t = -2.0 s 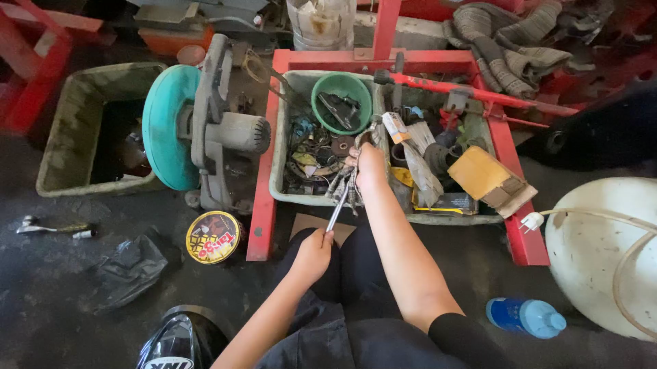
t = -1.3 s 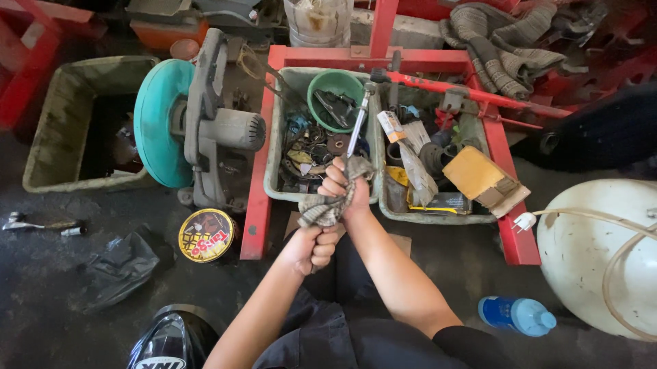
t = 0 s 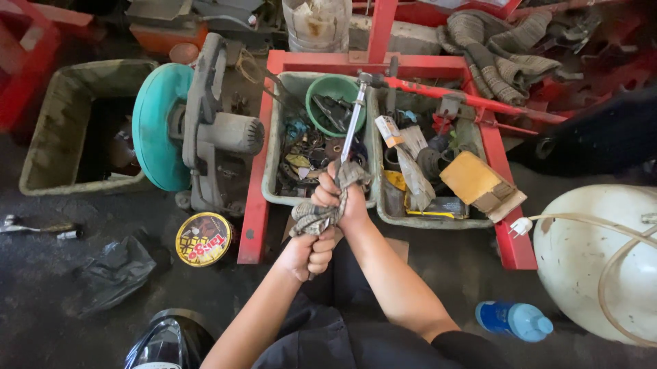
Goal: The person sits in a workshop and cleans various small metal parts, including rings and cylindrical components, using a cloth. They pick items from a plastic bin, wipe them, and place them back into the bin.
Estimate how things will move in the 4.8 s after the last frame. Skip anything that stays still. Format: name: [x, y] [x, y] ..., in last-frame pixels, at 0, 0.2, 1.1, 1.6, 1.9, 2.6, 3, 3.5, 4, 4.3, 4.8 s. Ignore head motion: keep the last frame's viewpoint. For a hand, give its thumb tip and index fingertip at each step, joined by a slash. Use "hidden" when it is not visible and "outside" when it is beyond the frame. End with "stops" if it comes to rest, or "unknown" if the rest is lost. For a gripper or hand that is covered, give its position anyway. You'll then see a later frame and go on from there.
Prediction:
long chrome socket wrench: [346, 152] [348, 156] [359, 177] [352, 166] [326, 167] [275, 201] [264, 193] [261, 188] [256, 201] [261, 187] [271, 206]
dirty checkered cloth: [326, 205] [331, 201] [346, 191] [338, 201] [327, 195] [332, 249] [349, 247] [327, 227] [353, 248] [335, 219] [364, 245]
left hand: [324, 229]/[320, 239] [325, 224]/[329, 236] [325, 238]/[322, 258] [322, 226]/[332, 233] [312, 165]/[315, 152] [210, 165]/[237, 179] [194, 169]/[222, 179] [200, 156]/[220, 182] [198, 200]/[206, 199] [208, 155]/[215, 176] [218, 200]/[224, 199]
right hand: [342, 169]/[338, 178] [336, 170]/[335, 178] [367, 150]/[360, 162] [343, 176]/[340, 181] [329, 203]/[335, 185] [319, 252]/[310, 237] [336, 245]/[335, 246] [337, 235]/[331, 210] [350, 251]/[329, 229] [345, 228]/[341, 204] [349, 241]/[337, 231]

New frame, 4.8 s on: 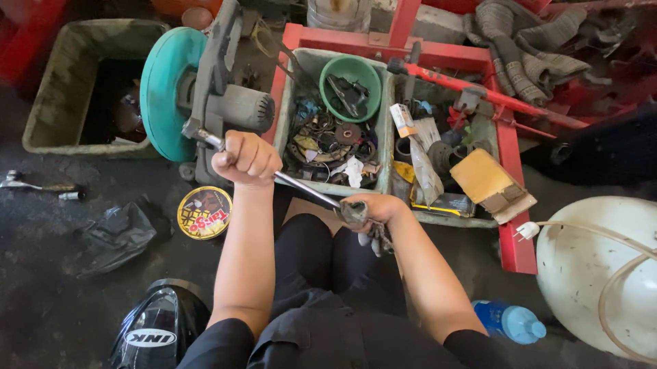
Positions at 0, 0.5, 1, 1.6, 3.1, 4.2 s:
long chrome socket wrench: [275, 174] [280, 158] [274, 175] [277, 186] [277, 198] [347, 178]
dirty checkered cloth: [364, 222] [341, 202] [360, 231] [370, 247] [351, 231] [396, 174]
left hand: [223, 159]/[230, 160] [239, 125]/[240, 148] [225, 163]/[229, 167] [234, 148]/[236, 163] [228, 168]/[231, 189] [357, 187]/[352, 180]
right hand: [349, 217]/[338, 207] [351, 209]/[346, 188] [350, 229]/[337, 215] [365, 249]/[347, 239] [360, 237]/[355, 217] [425, 171]/[408, 153]

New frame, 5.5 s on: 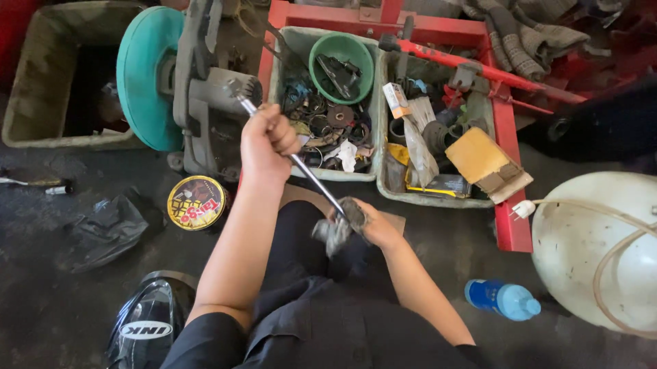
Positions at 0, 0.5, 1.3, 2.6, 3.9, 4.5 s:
long chrome socket wrench: [294, 157] [320, 173] [296, 115] [288, 113] stops
dirty checkered cloth: [340, 225] [343, 243] [291, 161] [370, 162] [349, 152] [354, 175]
left hand: [275, 107]/[267, 127] [300, 138]/[305, 139] [304, 204]/[297, 196] [308, 201]/[302, 195] [308, 200]/[301, 192] [303, 171]/[306, 169]
right hand: [344, 216]/[334, 211] [338, 215]/[335, 212] [294, 136]/[294, 133] [390, 143]/[374, 140] [351, 149]/[353, 132] [352, 172]/[350, 156]

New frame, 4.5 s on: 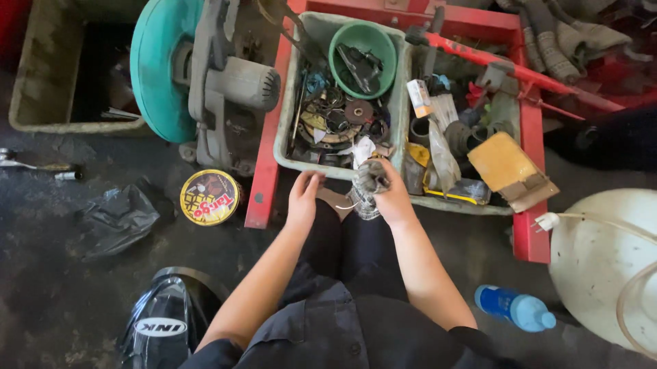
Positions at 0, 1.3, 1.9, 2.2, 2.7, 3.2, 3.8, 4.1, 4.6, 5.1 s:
dirty checkered cloth: [368, 187] [357, 200] [377, 196] [378, 195] [376, 199] [369, 194] [372, 200] [407, 194] [363, 192] [356, 197]
thin metal ring: [347, 199] [348, 178] [351, 154] [360, 144] [363, 149] [351, 182] [354, 167] [345, 154] [347, 183] [367, 178]
left hand: [314, 177]/[316, 175] [339, 176]/[340, 174] [317, 174]/[320, 169] [346, 193]/[348, 181] [344, 202]/[335, 198] [350, 189]/[357, 174] [342, 172]/[342, 170] [328, 163]/[329, 163] [351, 180]/[351, 178] [346, 184]/[348, 172]
right hand: [365, 183]/[364, 167] [363, 197]/[365, 176] [382, 188]/[386, 171] [395, 180]/[397, 164] [401, 179]/[402, 166] [375, 190]/[376, 162] [405, 174]/[394, 167] [445, 177]/[422, 166] [368, 183]/[357, 177] [355, 198]/[352, 186]

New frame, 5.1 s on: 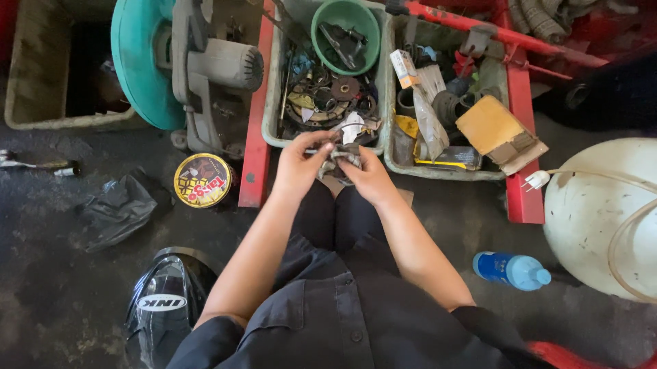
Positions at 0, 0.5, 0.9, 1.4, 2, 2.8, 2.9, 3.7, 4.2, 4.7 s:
dirty checkered cloth: [341, 161] [337, 165] [357, 175] [358, 178] [362, 172] [353, 175] [359, 166] [332, 117] [355, 129] [364, 113]
thin metal ring: [349, 140] [324, 118] [335, 136] [347, 157] [314, 160] hidden hidden hidden hidden hidden
left hand: [328, 146]/[330, 134] [309, 130]/[309, 127] [318, 154]/[321, 148] [343, 164]/[342, 158] [316, 150]/[312, 149] [311, 156]/[314, 158] [315, 169]/[309, 170] [331, 191]/[321, 184] [332, 191]/[323, 184] [334, 192]/[326, 189]
right hand: [340, 162]/[336, 150] [350, 166]/[350, 153] [365, 158]/[361, 157] [361, 160]/[358, 153] [382, 149]/[379, 150] [352, 159]/[354, 154] [359, 144]/[362, 140] [337, 88]/[342, 87] [356, 109]/[362, 124] [336, 111]/[331, 104]

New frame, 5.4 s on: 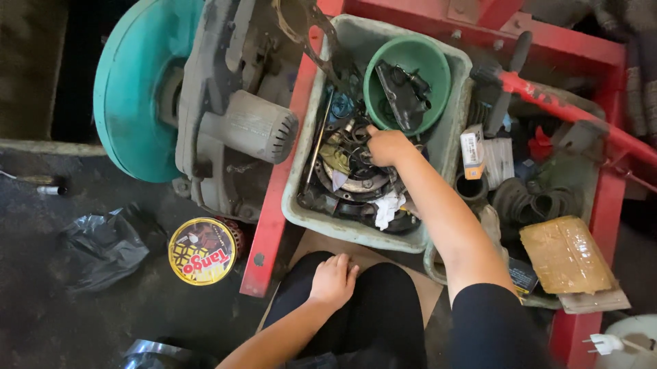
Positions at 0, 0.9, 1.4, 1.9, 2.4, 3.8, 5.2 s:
dirty checkered cloth: [402, 182] [390, 166] [380, 175] [392, 206] [405, 261] [389, 302] [390, 304]
thin metal ring: hidden hidden hidden [397, 174] [395, 203] [388, 275] [387, 260]
left hand: [355, 267]/[348, 261] [355, 267]/[348, 264] [355, 266]/[348, 264] [355, 262]/[348, 259] [350, 251]/[343, 248] [366, 257]/[368, 266] [361, 255]/[361, 260]
right hand: [376, 160]/[377, 152] [371, 151]/[369, 140] [379, 178]/[367, 161] [406, 179]/[403, 167] [443, 219]/[424, 214] [421, 289]/[406, 265] [410, 293]/[404, 274]

